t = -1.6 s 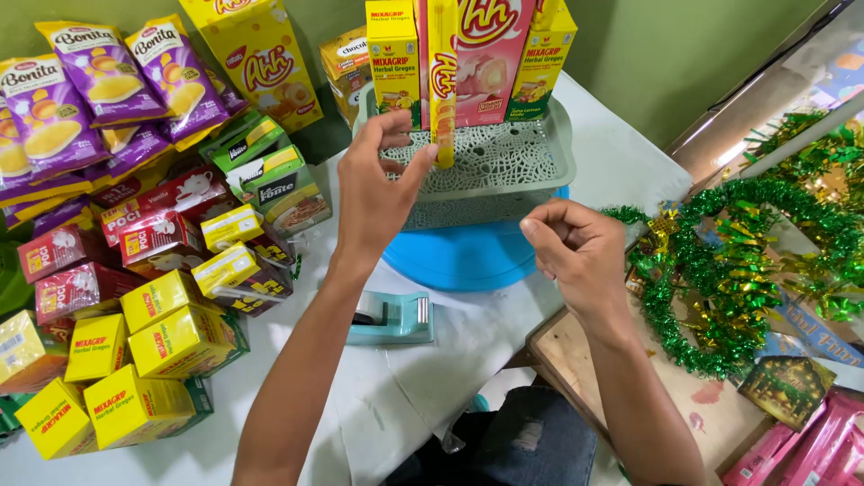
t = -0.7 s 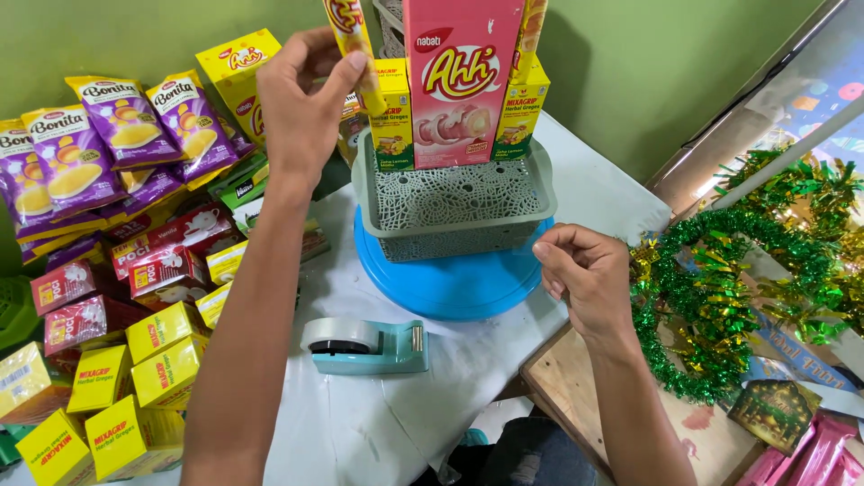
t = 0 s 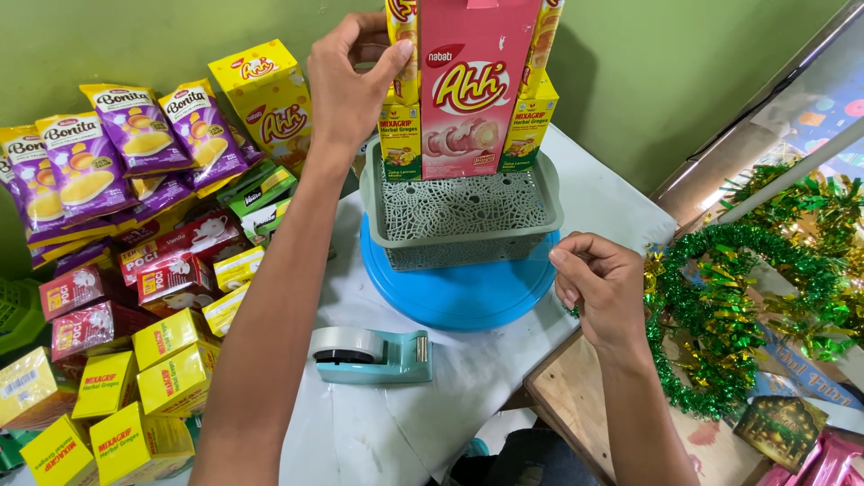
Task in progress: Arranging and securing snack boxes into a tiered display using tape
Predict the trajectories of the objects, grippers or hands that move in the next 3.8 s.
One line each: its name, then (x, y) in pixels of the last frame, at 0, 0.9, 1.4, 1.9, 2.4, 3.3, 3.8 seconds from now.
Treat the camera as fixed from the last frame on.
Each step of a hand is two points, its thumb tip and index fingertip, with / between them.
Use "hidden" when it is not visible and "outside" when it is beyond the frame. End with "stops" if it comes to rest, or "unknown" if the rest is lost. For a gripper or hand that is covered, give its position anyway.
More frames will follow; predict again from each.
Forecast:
long yellow Ahh snack stick pack: (404, 38) (406, 40) (404, 39) (405, 26) (405, 15) stops
small piece of clear tape: (543, 251) (541, 251) (540, 251) (521, 216) (449, 49) (425, 25) (422, 33)
left hand: (410, 42)/(402, 29) (418, 50)/(395, 35) (415, 69)/(396, 42) stops
right hand: (552, 251)/(552, 260) (549, 251)/(549, 260) (548, 250)/(547, 260) (526, 218)/(524, 223) (455, 44)/(457, 60) (436, 20)/(436, 35) (433, 29)/(433, 43)

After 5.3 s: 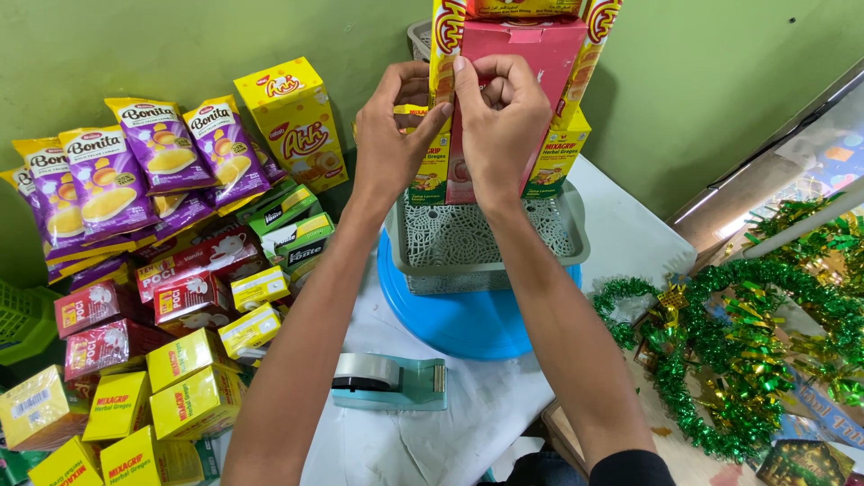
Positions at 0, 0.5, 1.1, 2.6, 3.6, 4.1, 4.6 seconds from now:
long yellow Ahh snack stick pack: (445, 49) (444, 47) (446, 49) (447, 44) (446, 37) (446, 37) (446, 30)
right hand: (462, 57)/(468, 77) (461, 56)/(466, 75) (464, 56)/(468, 77) (471, 71)/(485, 104) (476, 51)/(491, 96) (453, 53)/(472, 95) (459, 58)/(478, 99)

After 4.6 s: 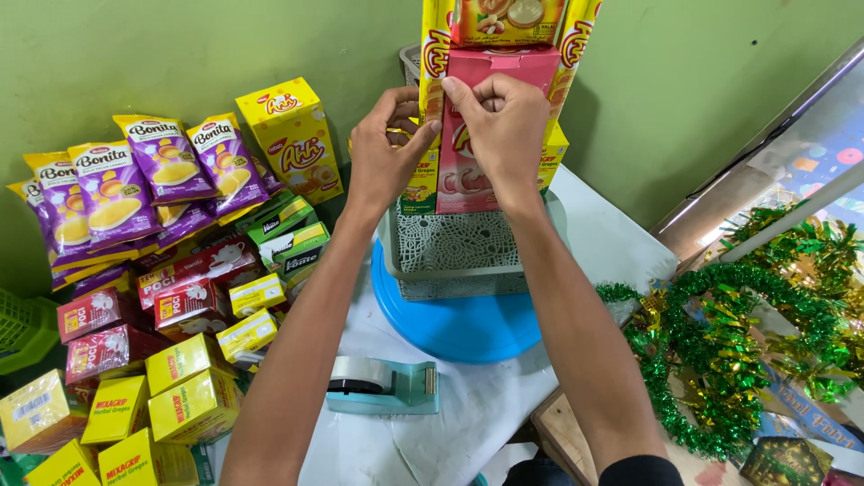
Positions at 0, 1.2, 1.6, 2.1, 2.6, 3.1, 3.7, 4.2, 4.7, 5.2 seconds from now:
left hand: (437, 119)/(426, 99) (432, 112)/(422, 101) (429, 106)/(427, 107) (434, 88)/(421, 66) (438, 78)/(423, 81) (440, 79)/(429, 83) (434, 85)/(429, 81) (433, 88)/(421, 88) (426, 90)/(412, 84) (419, 94)/(405, 83)
right hand: (447, 78)/(464, 115) (563, 232)/(564, 251) (573, 245)/(575, 264) (582, 252)/(584, 273) stops

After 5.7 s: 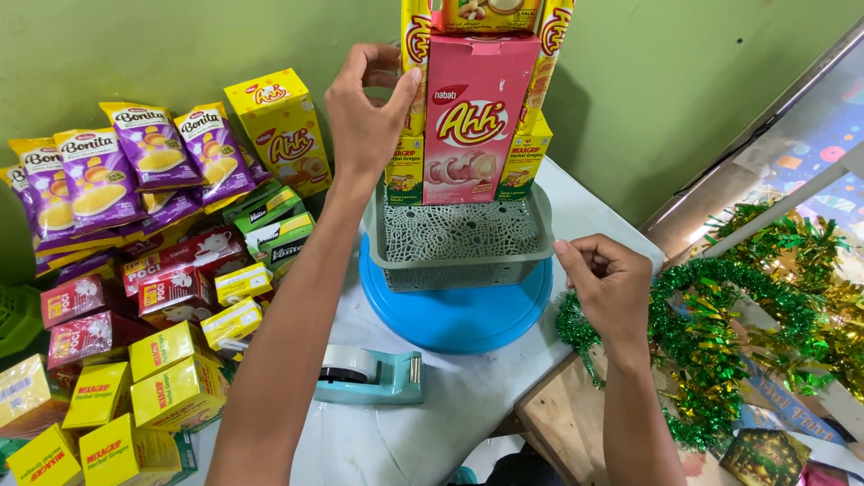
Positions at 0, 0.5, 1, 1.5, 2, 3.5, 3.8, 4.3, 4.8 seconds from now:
left hand: (418, 69)/(396, 64) (421, 66)/(400, 71) (424, 66)/(403, 70) (425, 64)/(407, 63) (423, 79)/(403, 73) (362, 324)/(378, 298) (369, 332)/(378, 308) (370, 330)/(381, 304) (381, 328)/(384, 317)
right hand: (558, 243)/(559, 262) (559, 243)/(560, 262) (561, 244)/(562, 261) (563, 244)/(563, 263) (565, 245)/(564, 264) (557, 317)/(542, 298) (553, 325)/(534, 297) (545, 330)/(526, 306) (547, 326)/(531, 305)

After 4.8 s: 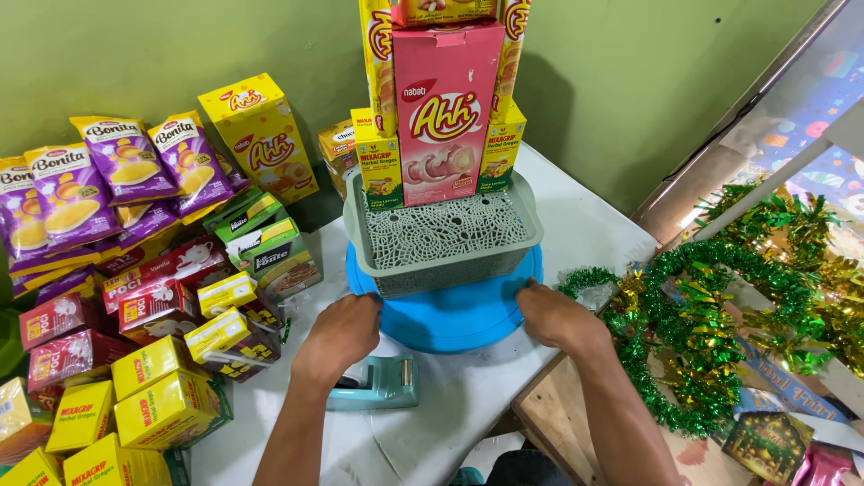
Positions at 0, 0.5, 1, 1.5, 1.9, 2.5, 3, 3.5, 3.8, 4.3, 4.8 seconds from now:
long yellow Ahh snack stick pack: (379, 61) (377, 65) (375, 70) (376, 73) (379, 80) (383, 84) (397, 91) (401, 94) (407, 92) (420, 93) (424, 94)
grey-green basket with snack box tower: (441, 186) (438, 187) (434, 186) (434, 189) (428, 190) (423, 192) (419, 190) (418, 189) (420, 188) (427, 184) (428, 185)
left hand: (368, 329)/(371, 317) (354, 301)/(362, 278) (360, 317)/(372, 281) (360, 318)/(372, 291) (365, 309)/(368, 316) (361, 321)/(356, 301) (368, 332)/(368, 330) (394, 305)/(378, 292) (387, 300)/(371, 298) (395, 297)/(374, 301) (386, 308)/(381, 278)
right hand: (539, 317)/(523, 297) (538, 312)/(533, 286) (534, 298)/(528, 264) (537, 314)/(520, 291) (533, 298)/(525, 263) (540, 303)/(526, 274) (541, 298)/(526, 261) (506, 316)/(502, 273) (469, 324)/(468, 272) (482, 295)/(481, 265) (526, 301)/(518, 283)

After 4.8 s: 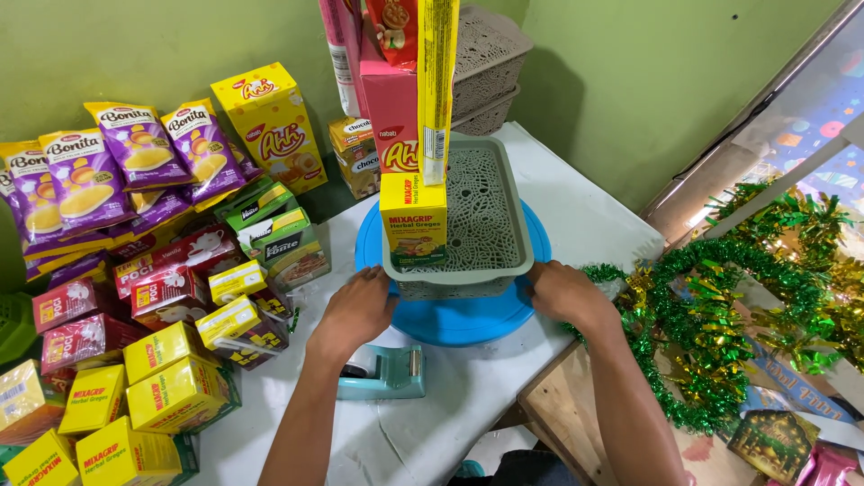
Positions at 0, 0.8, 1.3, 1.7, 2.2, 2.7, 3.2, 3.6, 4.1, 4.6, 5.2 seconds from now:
long yellow Ahh snack stick pack: (437, 86) (470, 90) (475, 87) (490, 91) (517, 89) (521, 95) (535, 98) (528, 115) (513, 163) stops
grey-green basket with snack box tower: (440, 178) (436, 181) (438, 181) (439, 184) (437, 189) (437, 189) (436, 194) (436, 200) (431, 217) stops
left hand: (395, 300)/(390, 271) (389, 326)/(395, 313) (381, 311)/(387, 285) (387, 320)/(389, 302) (390, 311)/(402, 302) (381, 312)/(387, 305) (386, 320)/(387, 324) (391, 316)/(390, 322) (386, 331)/(391, 325) (398, 351)/(402, 350) (395, 355)/(400, 356)
right hand: (535, 297)/(526, 279) (553, 284)/(530, 239) (556, 290)/(534, 264) (552, 289)/(530, 255) (546, 280)/(526, 244) (549, 282)/(533, 248) (548, 276)/(528, 246) (549, 279)/(530, 253) (519, 331)/(526, 334) (423, 383)/(417, 336) (419, 386)/(412, 341)

